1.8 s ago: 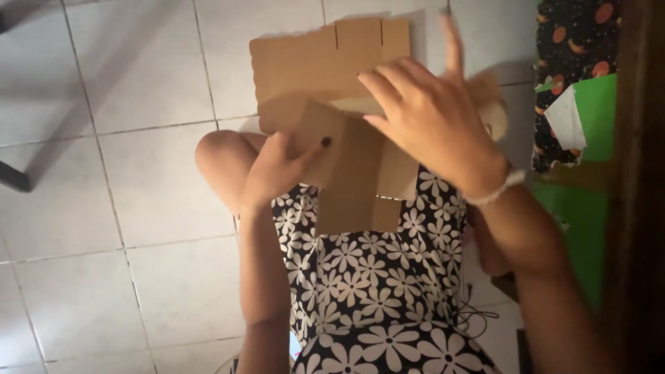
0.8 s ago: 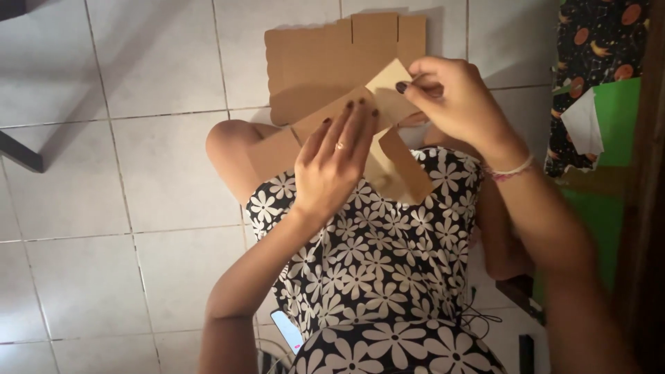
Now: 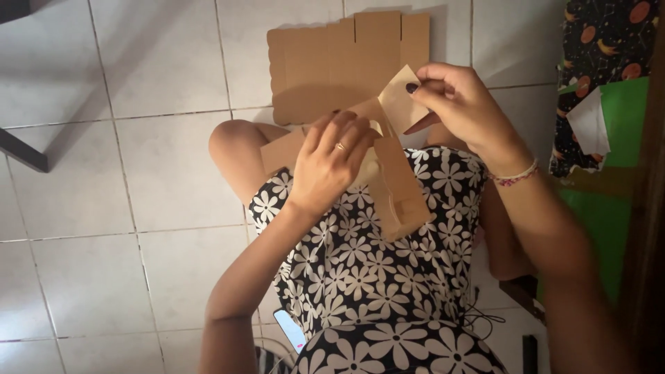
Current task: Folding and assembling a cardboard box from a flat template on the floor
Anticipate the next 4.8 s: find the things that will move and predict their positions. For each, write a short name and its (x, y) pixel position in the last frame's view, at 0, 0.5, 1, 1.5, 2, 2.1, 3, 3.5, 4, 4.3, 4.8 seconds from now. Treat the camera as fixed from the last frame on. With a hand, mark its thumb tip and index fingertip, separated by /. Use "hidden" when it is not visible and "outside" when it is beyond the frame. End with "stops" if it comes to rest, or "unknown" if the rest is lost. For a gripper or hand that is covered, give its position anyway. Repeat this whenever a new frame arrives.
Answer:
partly folded brown cardboard box: (372, 151) (374, 133) (359, 131) (399, 118) (402, 120) (420, 114) (440, 92) stops
left hand: (362, 138)/(372, 127) (348, 118)/(346, 114) (329, 106)/(328, 109) (354, 138)/(355, 126) (367, 140)/(365, 140) (372, 138)/(372, 138) (387, 113)/(383, 121) (388, 109)/(382, 121) (385, 111)/(381, 123) (386, 110)/(386, 118) (382, 110)/(362, 104)
right hand: (411, 96)/(408, 100) (399, 104)/(390, 89) (404, 115)/(397, 116) (409, 127)/(403, 119) (399, 131)/(414, 128) (399, 134)/(410, 127) (395, 123)/(400, 113) (396, 125)/(400, 116) (400, 116)/(403, 107) (397, 119)/(402, 110) (397, 114)/(411, 102)

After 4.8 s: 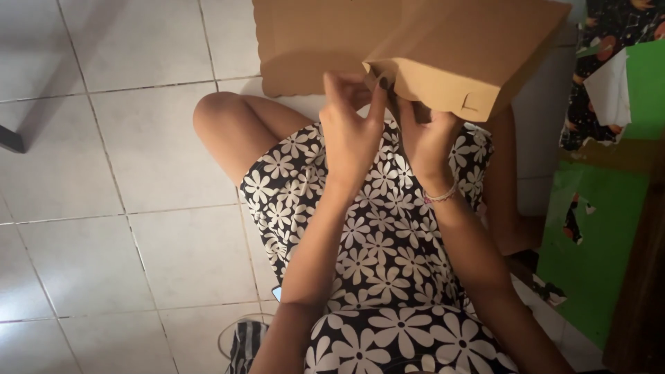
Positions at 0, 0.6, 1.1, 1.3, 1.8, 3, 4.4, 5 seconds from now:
partly folded brown cardboard box: (455, 64) (449, 71) (444, 76) (443, 78) (445, 77) (462, 106) (443, 118) (417, 118)
left hand: (383, 84)/(360, 77) (377, 89)/(343, 66) (381, 96)/(345, 70) (378, 99)/(350, 68) (374, 94)/(335, 75) (376, 110)/(368, 63) (341, 111)/(370, 99) (352, 130)/(361, 126)
right hand: (400, 87)/(417, 73) (398, 99)/(413, 85) (405, 101)/(427, 78) (400, 104)/(428, 79) (394, 100)/(422, 78) (399, 117)/(406, 113) (373, 114)/(376, 110) (374, 136)/(367, 125)

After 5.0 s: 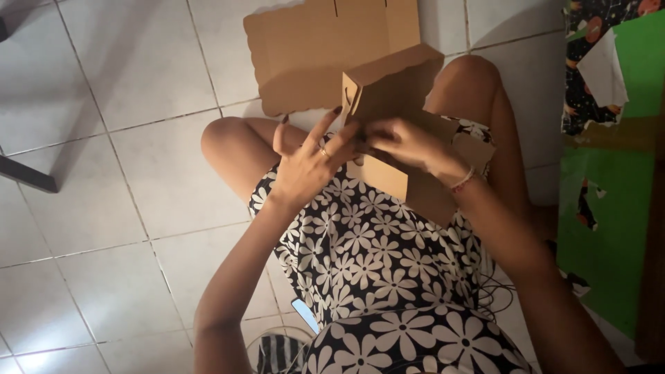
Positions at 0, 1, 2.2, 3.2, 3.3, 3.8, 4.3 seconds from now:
partly folded brown cardboard box: (405, 125) (378, 101) (353, 112) (373, 173) (373, 173) (375, 171) (361, 155)
left hand: (342, 143)/(351, 138) (363, 137)/(358, 114) (292, 111)/(339, 88) (298, 164)/(342, 146) (306, 170)/(352, 158) (366, 162)/(354, 149) (390, 175)/(342, 138)
right hand: (366, 146)/(360, 136) (365, 137)/(381, 134) (365, 162)/(339, 135) (402, 146)/(390, 141) (399, 140)/(395, 138) (414, 122)/(417, 125) (407, 136)/(411, 135)

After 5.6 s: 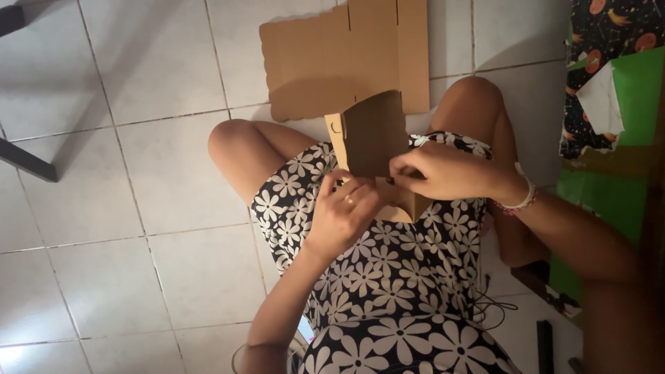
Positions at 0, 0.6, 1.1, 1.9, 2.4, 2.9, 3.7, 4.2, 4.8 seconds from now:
partly folded brown cardboard box: (374, 161) (376, 166) (366, 170) (362, 157) (365, 143) (369, 144) (369, 126) (366, 121) (357, 115)
left hand: (390, 196)/(387, 189) (387, 206)/(382, 213) (380, 204)/(378, 205) (376, 198)/(373, 202) (373, 189)/(373, 193) (369, 177)/(371, 178) (374, 167)/(366, 147) (373, 176)/(369, 167) (362, 175)/(362, 171)
right hand: (396, 182)/(387, 179) (393, 192)/(386, 189) (403, 189)/(388, 187) (394, 180)/(375, 169) (392, 175)/(374, 162) (384, 172)/(376, 163) (380, 179)/(373, 161) (392, 180)/(391, 174) (390, 177)/(386, 173)

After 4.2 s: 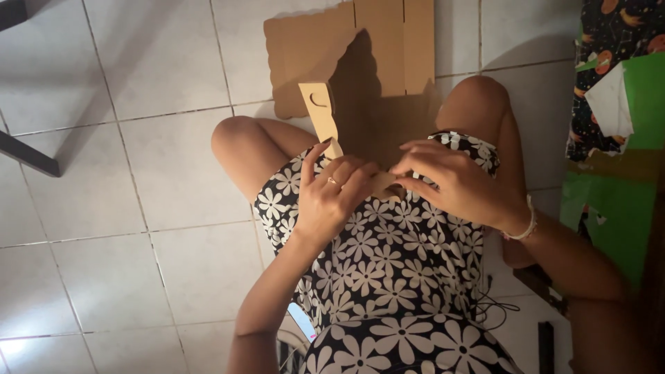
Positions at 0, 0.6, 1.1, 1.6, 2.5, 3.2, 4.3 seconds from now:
partly folded brown cardboard box: (372, 119) (363, 113) (365, 104) (364, 86) (392, 97) (365, 93) (351, 113)
left hand: (379, 176)/(374, 167) (367, 175)/(367, 171) (372, 171)/(371, 165) (384, 165)/(384, 160) (389, 169)/(399, 170) (378, 160)/(382, 167) (381, 184)/(395, 179)
right hand: (398, 180)/(396, 174) (396, 177)/(392, 172) (397, 175)/(396, 171) (409, 154)/(408, 151) (399, 181)/(421, 167) (404, 164)/(419, 162) (410, 171)/(419, 180)

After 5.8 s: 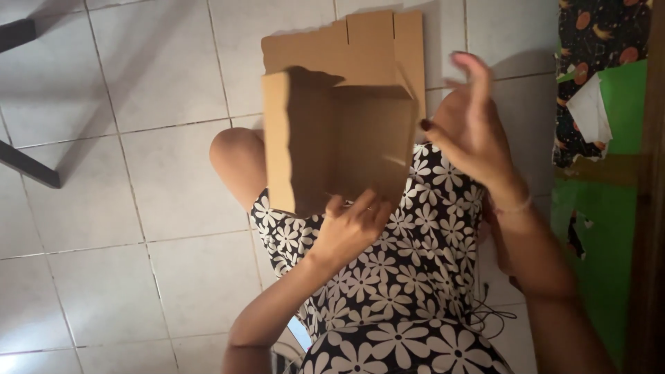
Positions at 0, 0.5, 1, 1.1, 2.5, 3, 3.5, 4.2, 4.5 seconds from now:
partly folded brown cardboard box: (341, 140) (348, 151) (351, 191) (349, 189) (362, 203) (358, 198) (369, 184) (379, 155) (377, 155)
left hand: (366, 206)/(379, 211) (367, 214)/(356, 179) (353, 164)/(352, 144) (342, 162)/(348, 149) (350, 171)/(356, 165) (356, 163)/(362, 160) (367, 171)/(362, 174) (352, 159)/(352, 161) (359, 163)/(359, 165)
right hand: (420, 128)/(460, 56) (413, 120)/(401, 103) (402, 161)/(390, 158) (400, 164)/(389, 163) (421, 151)/(421, 152) (391, 170)/(383, 175) (428, 183)/(401, 188) (382, 166)/(387, 161) (384, 164)/(387, 157)

